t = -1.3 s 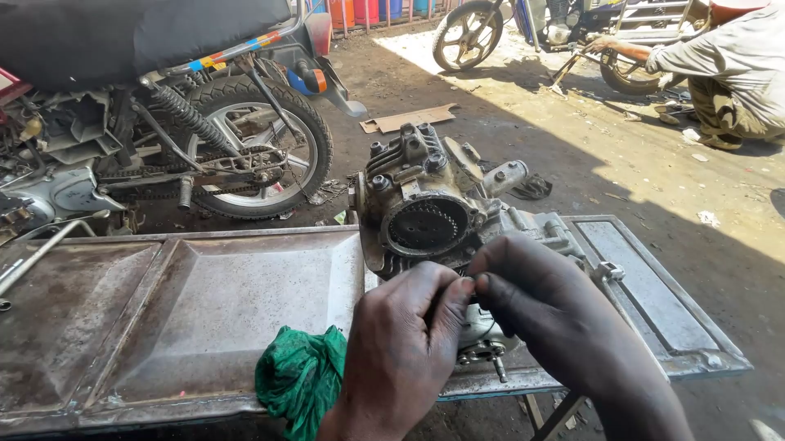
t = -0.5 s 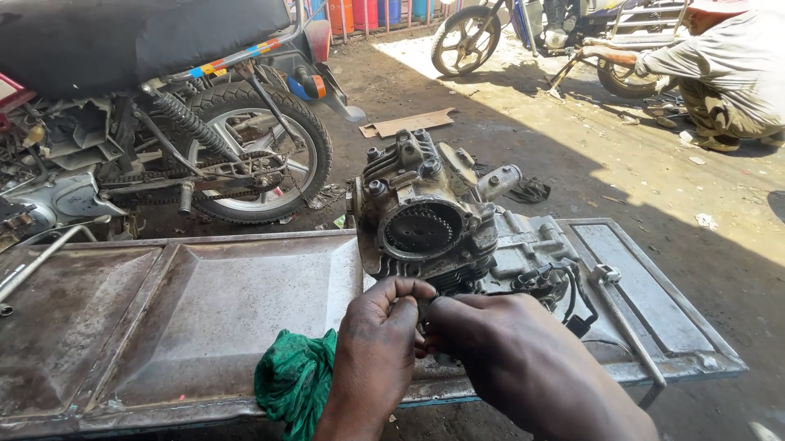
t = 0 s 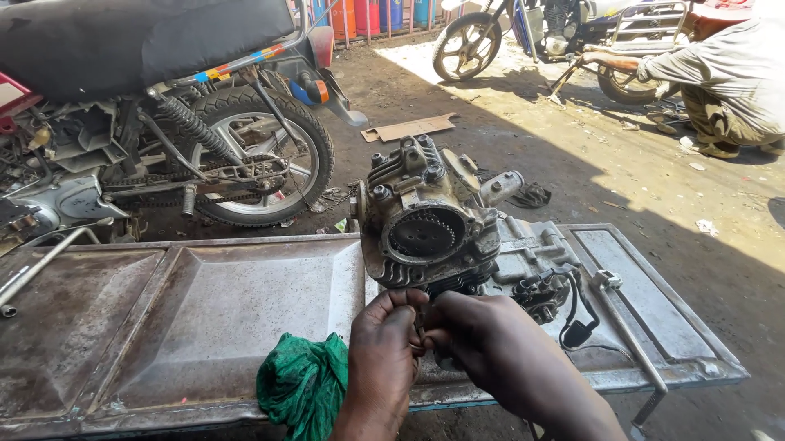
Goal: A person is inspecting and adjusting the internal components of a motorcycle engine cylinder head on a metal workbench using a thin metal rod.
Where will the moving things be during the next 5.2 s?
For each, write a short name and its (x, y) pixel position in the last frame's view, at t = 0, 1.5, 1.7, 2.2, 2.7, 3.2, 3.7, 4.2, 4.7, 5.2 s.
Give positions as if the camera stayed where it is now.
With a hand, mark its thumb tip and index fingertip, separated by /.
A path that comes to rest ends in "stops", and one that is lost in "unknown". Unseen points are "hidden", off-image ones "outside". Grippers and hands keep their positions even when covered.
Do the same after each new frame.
thin curved metal wire: (420, 323) (450, 295) (447, 298) (434, 313) (445, 254) (417, 271) (414, 258) (410, 248) stops
left hand: (411, 316)/(426, 300) (446, 305)/(445, 352) (440, 305)/(432, 353) (430, 310)/(414, 346) (416, 290)/(429, 337) (405, 280)/(432, 321) (415, 241)/(368, 219) (423, 238)/(378, 220) (417, 237)/(384, 219) (419, 245)/(382, 220)
right hand: (425, 334)/(445, 343) (450, 319)/(462, 328) (453, 317)/(460, 327) (478, 345)/(432, 328) (438, 317)/(429, 286) (467, 278)/(449, 275) (460, 272)/(426, 264) (467, 268)/(411, 247) (455, 260)/(423, 249) (419, 256)/(418, 252)

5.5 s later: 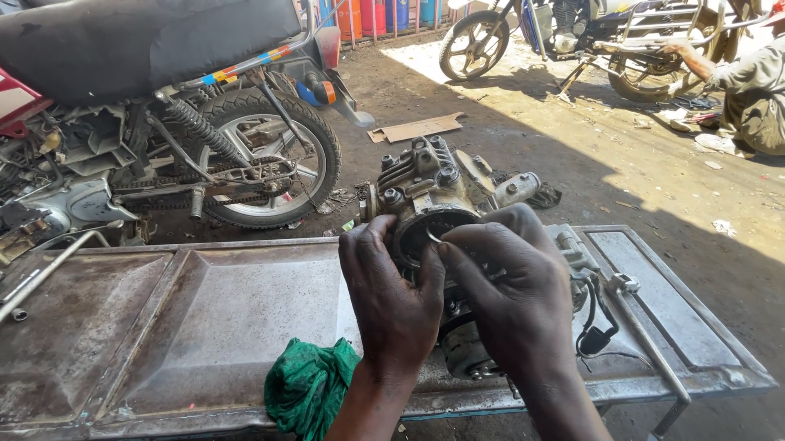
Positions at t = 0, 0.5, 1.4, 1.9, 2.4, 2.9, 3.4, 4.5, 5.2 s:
thin curved metal wire: (435, 239) (453, 244) (480, 243) (487, 250) (484, 254) (482, 253) (475, 254) (471, 250) (450, 252)
left hand: (428, 246)/(392, 219) (428, 246)/(391, 218) (428, 246)/(394, 219) (432, 249)/(395, 216) (461, 244)/(398, 214) (456, 239)/(394, 213) (447, 240)/(397, 212) stops
right hand: (441, 248)/(442, 246) (460, 254)/(462, 252) (493, 255)/(489, 259) (500, 257)/(497, 259) (495, 266)/(489, 267) (501, 264)/(493, 270) (504, 268)/(485, 281) (495, 267)/(485, 261) (488, 264)/(466, 269)

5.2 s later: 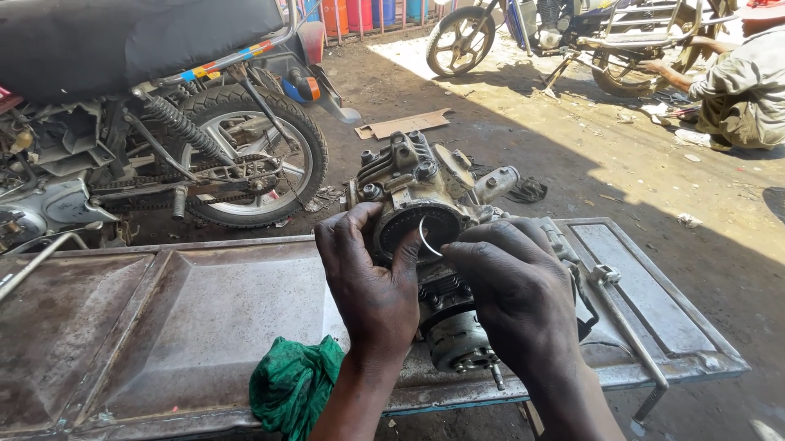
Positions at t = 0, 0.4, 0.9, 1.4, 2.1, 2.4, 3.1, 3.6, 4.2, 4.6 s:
thin curved metal wire: (427, 243) (427, 242) (447, 242) (443, 242) (424, 242) (424, 243) (429, 242) (433, 249) (448, 244) (435, 246)
right hand: (464, 253)/(442, 259) (466, 252)/(445, 258) (474, 251)/(458, 264) (473, 262)/(455, 264) (441, 261)/(435, 273) (429, 264)/(436, 271) (435, 258)/(458, 277) (446, 269)/(455, 270) (460, 255)/(463, 258) (438, 257)/(453, 271)

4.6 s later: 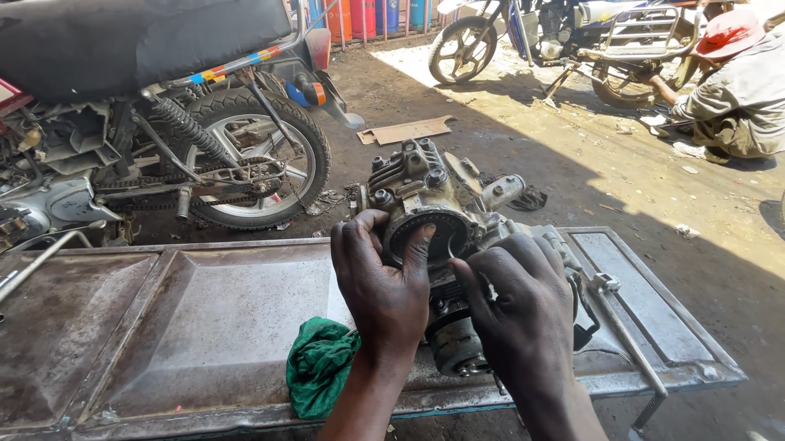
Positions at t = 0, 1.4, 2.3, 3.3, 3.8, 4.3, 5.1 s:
thin curved metal wire: (450, 250) (434, 265) (433, 251) (493, 208) (462, 242) (466, 238) (471, 231)
left hand: (429, 227)/(387, 220) (430, 223)/(387, 221) (422, 241)/(386, 222) (426, 232)/(390, 224) (414, 229)/(388, 224) stops
right hand: (453, 260)/(467, 274) (446, 273)/(454, 281) (446, 250)/(454, 259) (465, 242)/(488, 223) (467, 264)/(450, 268) (469, 250)/(453, 253) (478, 250)/(454, 265)

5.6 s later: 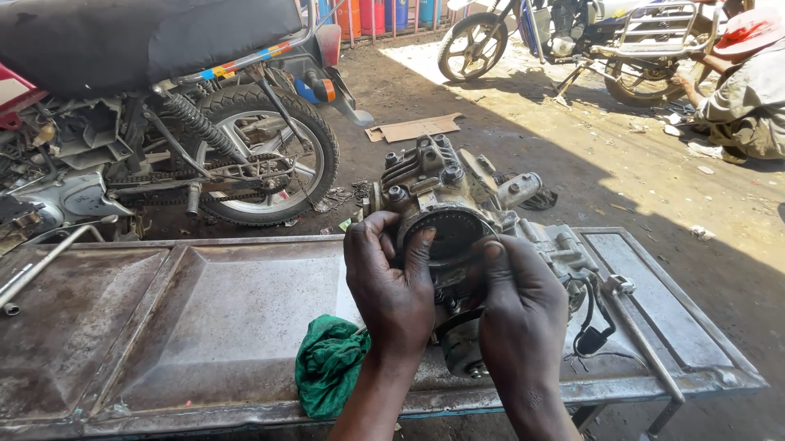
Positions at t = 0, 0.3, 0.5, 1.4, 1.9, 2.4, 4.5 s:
thin curved metal wire: (485, 224) (476, 220) (483, 229) hidden hidden hidden (403, 374)
right hand: (493, 247)/(470, 258) (486, 245)/(465, 263) (482, 250)/(464, 265) (403, 396)/(397, 382) unknown

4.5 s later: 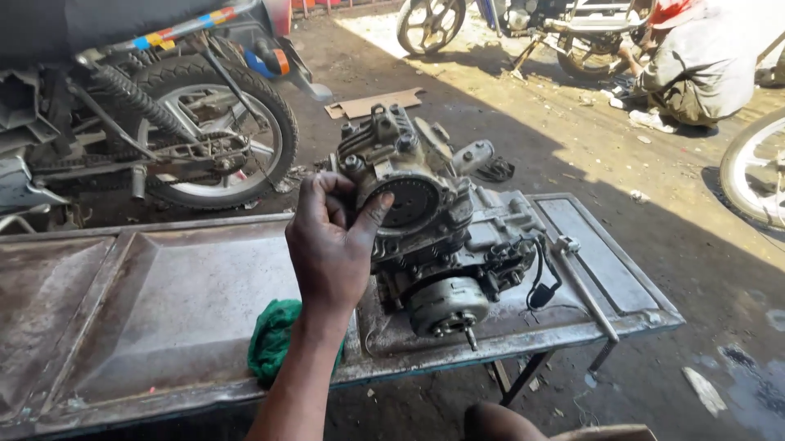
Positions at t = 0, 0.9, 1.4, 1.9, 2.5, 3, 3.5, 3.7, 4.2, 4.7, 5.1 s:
long metal screwdriver: hidden hidden hidden (483, 346) (513, 369) (366, 301) (356, 298) (367, 300) (371, 294) (410, 299) (419, 303)
left hand: (386, 197)/(348, 194) (373, 194)/(342, 191) (338, 216)/(303, 208) (355, 254)/(338, 253) (483, 389)/(478, 382) (347, 292)/(357, 284) (338, 285)/(346, 280) (359, 287)/(364, 284) (376, 297)/(382, 302) (421, 331)/(434, 330) (443, 347)/(448, 345)

